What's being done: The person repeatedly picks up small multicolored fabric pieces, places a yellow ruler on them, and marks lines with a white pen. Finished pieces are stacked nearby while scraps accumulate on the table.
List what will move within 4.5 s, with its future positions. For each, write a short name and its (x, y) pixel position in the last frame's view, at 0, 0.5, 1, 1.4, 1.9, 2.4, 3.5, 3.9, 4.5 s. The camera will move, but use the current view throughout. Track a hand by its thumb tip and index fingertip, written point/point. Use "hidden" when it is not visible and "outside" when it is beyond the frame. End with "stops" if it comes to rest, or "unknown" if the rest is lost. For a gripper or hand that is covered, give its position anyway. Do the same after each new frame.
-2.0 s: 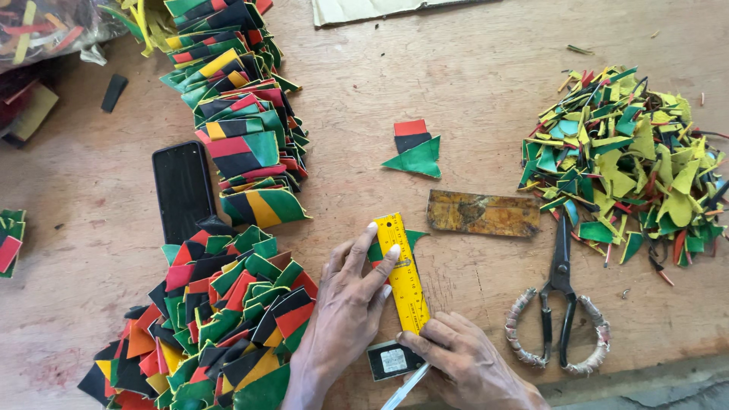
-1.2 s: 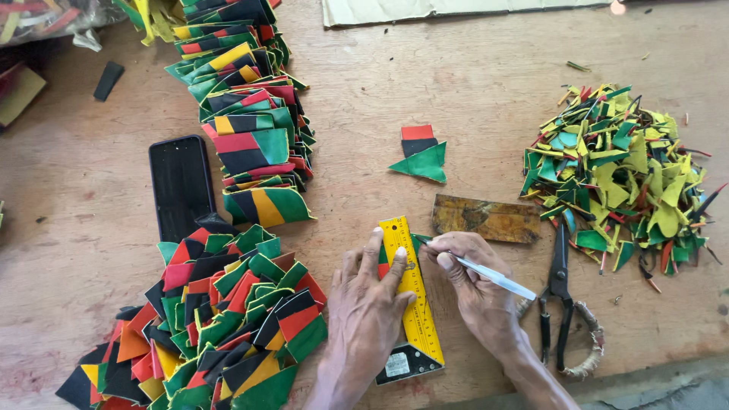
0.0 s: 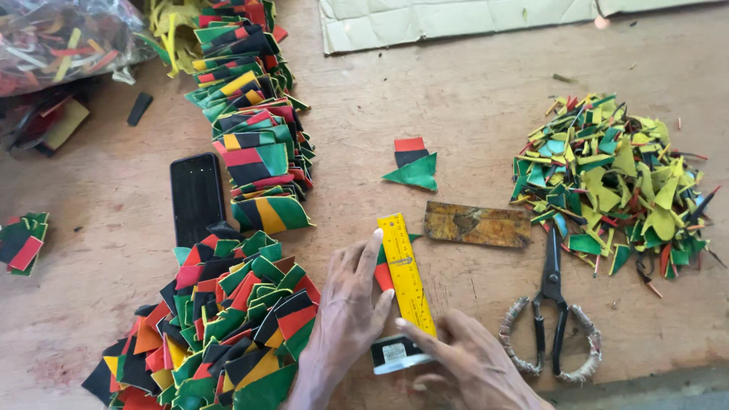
yellow try square ruler: (408, 287) (423, 298) (428, 292) (436, 301) (398, 266) (366, 271) (366, 271) (442, 279) (454, 280)
white pen: (412, 361) (433, 384) (433, 380) (431, 374) (427, 334) (164, 282) (391, 301) (428, 350) (507, 312)
pointed green, black and red fabric piece: (384, 261) (406, 168) (396, 147) stops
black, red and green striped fabric piece: (297, 321) (297, 321) (297, 321) (297, 321) (297, 321) (297, 321) (330, 323) (341, 330) (351, 326)
black scissors with wrapped handles: (551, 300) (551, 300) (551, 300) (551, 300) (551, 300) (551, 300) (551, 300) (551, 300) (578, 295)
heap of multicolored fabric pieces: (214, 330) (214, 330) (214, 330) (214, 330) (204, 359) (227, 345) (221, 344) (220, 330) (220, 330)
left hand: (387, 297)/(373, 230) (396, 203)/(390, 157) (427, 211)/(422, 171) (462, 238)/(460, 198) (270, 344)/(245, 310) (264, 368)/(220, 339) (338, 350)/(323, 306) (324, 344)/(332, 313) (340, 326)/(341, 307)
right hand: (427, 382)/(410, 328) (433, 379)/(414, 346) (420, 386)/(416, 344) (440, 372)/(425, 329) (397, 308)/(384, 293) (154, 269)/(133, 245) (382, 294)/(358, 265) (430, 363)/(425, 314) (535, 293)/(525, 256)

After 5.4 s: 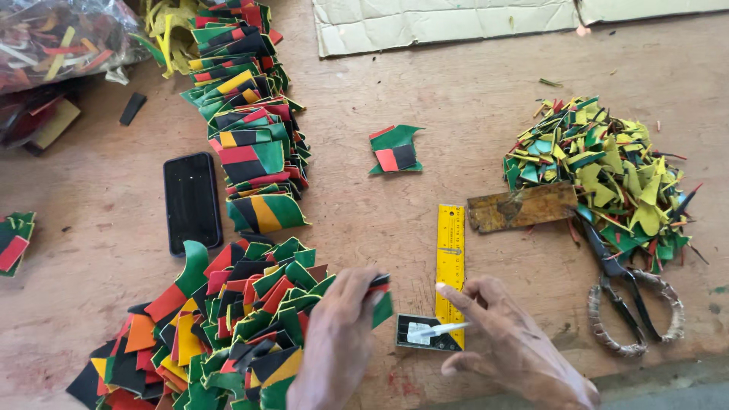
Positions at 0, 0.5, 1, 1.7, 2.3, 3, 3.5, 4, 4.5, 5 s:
yellow try square ruler: (450, 276) (459, 285) (434, 292) (421, 292) stops
white pen: (443, 329) (458, 387) (442, 395) (421, 392) (422, 390) (431, 390) (432, 388) (432, 390) (492, 378) (493, 260)
black, red and green striped fabric piece: (379, 298) (398, 263) (409, 267) (419, 259) (421, 257) (422, 257) (421, 257) (420, 258) (418, 256) (413, 258)
left hand: (372, 296)/(375, 275) (398, 300)/(395, 248) (402, 300)/(401, 249) (396, 289)/(404, 243) (397, 291)/(408, 248) (394, 292)/(411, 249) (395, 293)/(410, 249) (395, 292)/(410, 249) (404, 293)/(405, 248) (418, 294)/(401, 248)
right hand: (452, 364)/(444, 288) (478, 375)/(449, 329) (451, 379)/(426, 342) (434, 378)/(415, 340) (439, 379)/(416, 341) (441, 379)/(418, 338) (442, 375)/(418, 337) (442, 376)/(417, 337) (458, 355)/(445, 327) (451, 248)/(448, 241)

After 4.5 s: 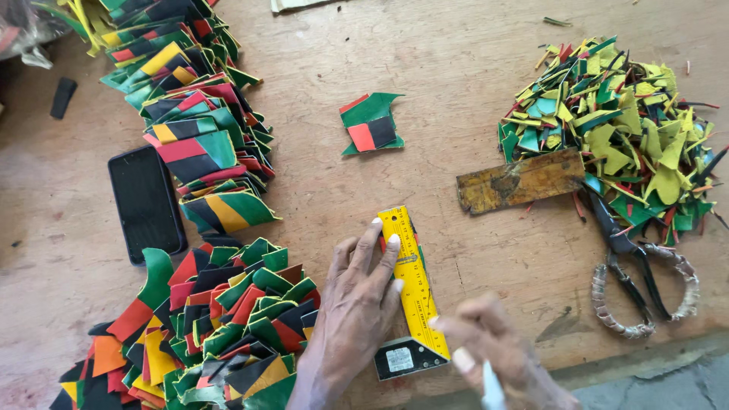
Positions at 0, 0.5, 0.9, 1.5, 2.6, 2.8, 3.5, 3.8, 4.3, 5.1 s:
yellow try square ruler: (412, 282) (410, 286) (407, 285) (408, 284) (408, 285) (408, 287) (485, 240) (492, 237) (465, 248) (409, 287)
white pen: (491, 382) (490, 251) (467, 241) (468, 240) (492, 301) (468, 330) (529, 333) (519, 336) (473, 347) (395, 386)
black, red and green striped fabric piece: (407, 247) (400, 250) (393, 251) (393, 250) (398, 249) (398, 251) (407, 265) (410, 263) (412, 266) (404, 257)
left hand: (393, 290)/(391, 240) (408, 290)/(387, 240) (406, 288)/(392, 235) (407, 289)/(394, 237) (405, 290)/(394, 237) (404, 291)/(392, 237) (386, 283)/(392, 215) (397, 289)/(376, 225) (416, 298)/(405, 259) (386, 297)/(389, 243)
right hand: (454, 356)/(439, 326) (442, 239)/(438, 231) (422, 234)/(419, 224) (422, 231)/(421, 224) (443, 290)/(444, 284) (437, 333)/(425, 317) (487, 357)/(487, 305) (495, 347)/(491, 300) (477, 348)/(459, 306) (411, 388)/(402, 340)

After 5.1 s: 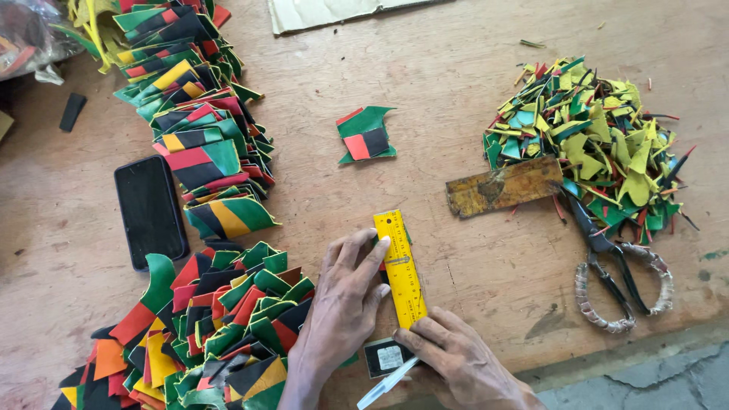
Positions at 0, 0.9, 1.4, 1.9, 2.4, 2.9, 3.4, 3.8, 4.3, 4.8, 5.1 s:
yellow try square ruler: (404, 284) (401, 284) (400, 284) (397, 284) (399, 283) (398, 283) (398, 283) (399, 286) (441, 272) (467, 267) (463, 269)
white pen: (393, 379) (391, 382) (390, 381) (516, 306) (465, 244) (452, 237) (472, 298) (394, 369) (414, 348) (442, 343) (440, 347)
black, red and green striped fabric piece: (399, 255) (397, 256) (395, 256) (392, 256) (394, 255) (394, 254) (392, 254) (391, 256) (394, 257) (398, 258) (389, 230)
left hand: (383, 293)/(385, 242) (380, 292)/(384, 241) (379, 291)/(384, 241) (398, 295)/(379, 242) (397, 293)/(392, 242) (396, 292)/(391, 243) (396, 294)/(390, 243) (383, 277)/(363, 227) (386, 279)/(365, 228) (388, 268)/(375, 235) (372, 237)/(362, 207)
right hand: (409, 382)/(399, 335) (405, 385)/(395, 337) (404, 385)/(393, 337) (464, 295)/(446, 281) (426, 238)/(422, 230) (414, 233)/(411, 224) (427, 286)/(425, 280) (411, 380)/(404, 336) (426, 357)/(424, 316) (449, 352)/(442, 306) (445, 352)/(442, 310)

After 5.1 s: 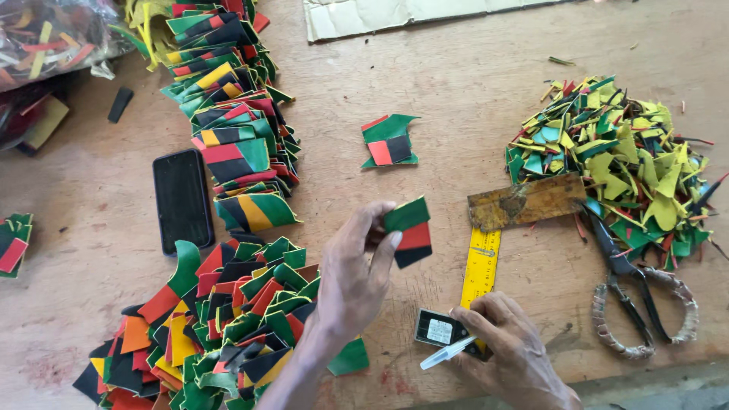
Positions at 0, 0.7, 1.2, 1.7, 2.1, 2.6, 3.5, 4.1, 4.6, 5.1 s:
yellow try square ruler: (480, 277) (479, 274) (454, 281) (425, 293) (409, 301) stops
white pen: (451, 351) (458, 354) (456, 383) (430, 394) (416, 397) (412, 396) (412, 395) (500, 311) (465, 265) (468, 273)
black, red and green striped fabric piece: (410, 232) (391, 150) stops
black, yellow and green striped fabric piece: hidden hidden (396, 283) (393, 270) (400, 271) (402, 269) (400, 268) stops
rusty rectangular metal plate: (526, 202) (526, 202) (507, 204) stops
left hand: (394, 235)/(388, 206) (357, 325)/(362, 300) (383, 307)/(383, 258) (394, 303)/(383, 257) (384, 299)/(395, 259) (377, 304)/(403, 262) (403, 305)/(400, 263) (403, 303)/(401, 258) stops
right hand: (456, 357)/(457, 315) (464, 358)/(455, 312) (447, 376)/(442, 329) (432, 385)/(418, 344) (407, 395)/(401, 351) (403, 397)/(398, 350) (406, 394)/(397, 349) (449, 301)/(441, 286) (427, 256)/(425, 248) (428, 264)/(426, 254)

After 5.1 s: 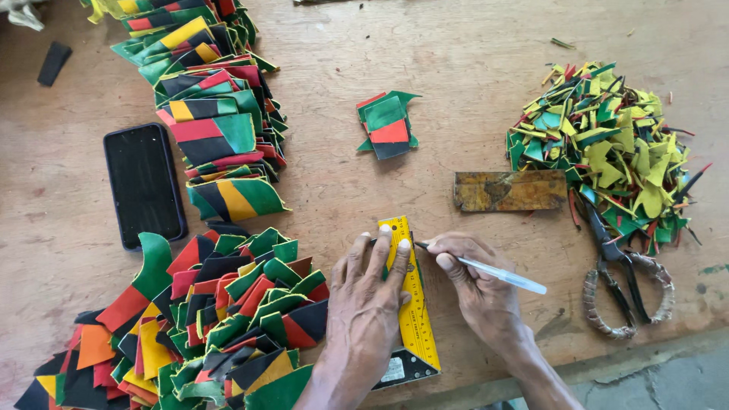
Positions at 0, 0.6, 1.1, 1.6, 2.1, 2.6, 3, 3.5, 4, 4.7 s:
yellow try square ruler: (412, 292) (414, 294) (415, 293) (472, 286) (466, 273) (472, 271) (472, 271) (425, 283) (408, 295) (410, 296)
white pen: (481, 266) (493, 297) (502, 299) (441, 352) (456, 364) (468, 368) (461, 364) (437, 399) (420, 402) (423, 400)
black, yellow and green striped fabric piece: (398, 261) (399, 262) (401, 262) (409, 263) (417, 277) (410, 287) (418, 283) (402, 273) (411, 271) (409, 272)
left hand: (406, 298)/(402, 247) (407, 298)/(405, 246) (409, 298)/(407, 247) (383, 294)/(393, 232) (401, 312)/(432, 251) (422, 291)/(409, 284) (405, 279)/(411, 266) (387, 296)/(393, 253) (375, 316)/(397, 261) (375, 324)/(403, 265)
right hand: (437, 258)/(433, 247) (447, 289)/(444, 282) (449, 297)/(444, 292) (451, 361)/(442, 324) (468, 366)/(450, 320) (460, 362)/(455, 319) (464, 361)/(453, 313) (443, 383)/(423, 338) (433, 392)/(402, 350) (427, 396)/(403, 351)

